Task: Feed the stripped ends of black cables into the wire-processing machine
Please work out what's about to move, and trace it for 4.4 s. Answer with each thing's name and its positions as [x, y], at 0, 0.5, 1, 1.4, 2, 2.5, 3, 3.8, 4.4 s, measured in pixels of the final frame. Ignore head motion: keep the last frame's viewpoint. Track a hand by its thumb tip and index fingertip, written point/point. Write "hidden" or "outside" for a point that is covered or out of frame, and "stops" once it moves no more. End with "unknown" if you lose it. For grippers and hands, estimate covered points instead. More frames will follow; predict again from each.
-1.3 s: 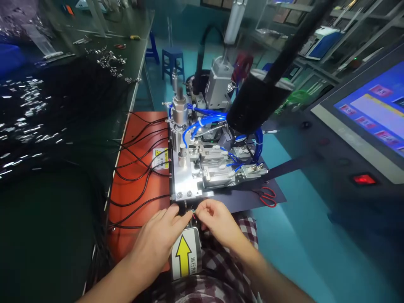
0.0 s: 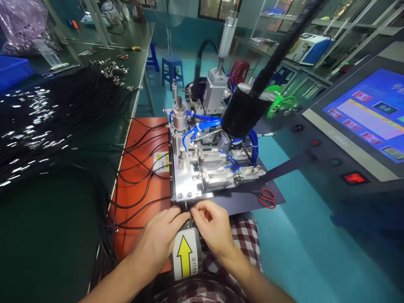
black cable with stripped end: [189, 212] [192, 214] [191, 214] [193, 213] [191, 215] [192, 215] [191, 215] [183, 214] [147, 204]
left hand: [178, 222]/[190, 217] [176, 222]/[188, 216] [175, 222]/[188, 215] [177, 222]/[189, 215] [174, 226]/[188, 215] [175, 227]/[190, 215] [176, 229]/[190, 215] [154, 250]/[160, 222] [156, 247]/[161, 222]
right hand: [194, 209]/[194, 215] [198, 206]/[201, 216] [197, 214]/[200, 224] [198, 206]/[199, 216] [195, 205]/[198, 217] [196, 204]/[198, 217] [196, 205]/[197, 218] [196, 206]/[197, 217] [218, 209]/[212, 219]

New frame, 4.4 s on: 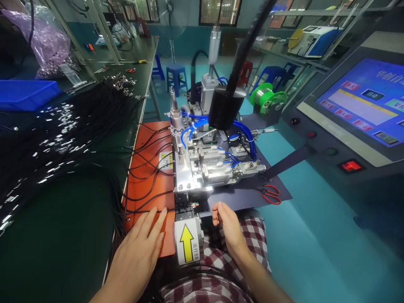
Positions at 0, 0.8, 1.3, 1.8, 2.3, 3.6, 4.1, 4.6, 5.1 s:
black cable with stripped end: hidden hidden [139, 259] [175, 232] [195, 231] [193, 220] [192, 220] [192, 220] [194, 226]
right hand: [217, 201]/[212, 211] [221, 209]/[220, 218] [213, 215]/[215, 229] [216, 225]/[201, 231] [200, 229]/[200, 227] [194, 223]/[195, 232] [191, 225]/[193, 234] [197, 219]/[199, 223] [196, 219]/[199, 228]

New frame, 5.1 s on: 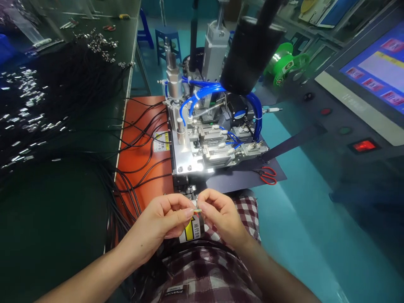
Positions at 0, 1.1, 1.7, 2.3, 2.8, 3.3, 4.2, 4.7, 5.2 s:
black cable with stripped end: [196, 210] [194, 203] [195, 188] [194, 187] [192, 187] [193, 188] [196, 199] [194, 202] [194, 201]
left hand: [197, 208]/[195, 214] [194, 204]/[193, 208] [181, 194]/[192, 188] [182, 194]/[192, 189] [179, 195]/[189, 189] [180, 195]/[190, 188] [196, 200]/[197, 204] [195, 199]/[194, 204] [194, 199]/[191, 206]
right hand: [198, 202]/[201, 210] [200, 201]/[200, 208] [198, 185]/[200, 190] [198, 185]/[200, 190] [204, 181]/[207, 188] [200, 187]/[199, 190] [199, 200]/[201, 204] [191, 207]/[194, 213] [197, 203]/[198, 205]

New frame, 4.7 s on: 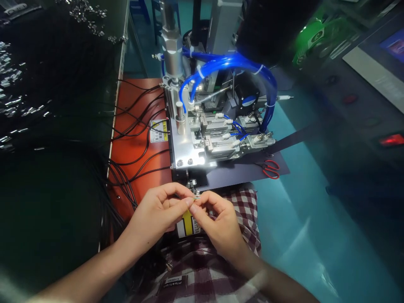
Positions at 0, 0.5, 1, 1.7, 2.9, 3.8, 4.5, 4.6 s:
black cable with stripped end: [194, 199] [194, 199] [194, 199] [195, 198] [195, 198] [195, 197] [193, 182] [193, 182]
left hand: [195, 197]/[194, 202] [194, 196]/[191, 203] [195, 197]/[192, 204] [196, 197]/[192, 205] [194, 195]/[192, 202] [196, 198]/[194, 203] [183, 189]/[190, 187] [182, 190]/[190, 187]
right hand: [191, 204]/[194, 211] [197, 201]/[199, 202] [195, 200]/[198, 205] [195, 200]/[198, 203] [195, 199]/[199, 203] [200, 195]/[201, 202] [198, 181]/[200, 186] [198, 179]/[201, 185]

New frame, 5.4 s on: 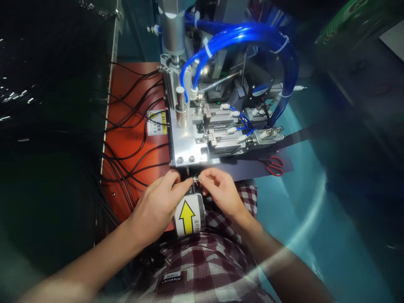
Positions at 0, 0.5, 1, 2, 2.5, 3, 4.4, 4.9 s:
left hand: [182, 189]/[192, 182] [184, 188]/[191, 181] [178, 189]/[192, 183] [180, 189]/[191, 183] [177, 189]/[188, 182] [178, 188]/[189, 182] [174, 187]/[188, 183] [173, 192]/[189, 181]

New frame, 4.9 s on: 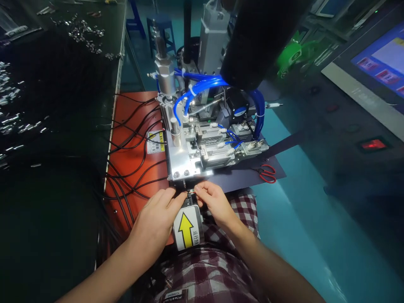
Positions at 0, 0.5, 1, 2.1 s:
black cable with stripped end: [191, 193] [191, 192] [191, 193] [140, 185]
left hand: [173, 206]/[187, 194] [173, 205]/[185, 195] [175, 201]/[187, 194] [109, 220]/[119, 230]
right hand: [194, 186]/[196, 194] [193, 185]/[197, 193] [194, 185]/[196, 193] [219, 194]/[221, 207]

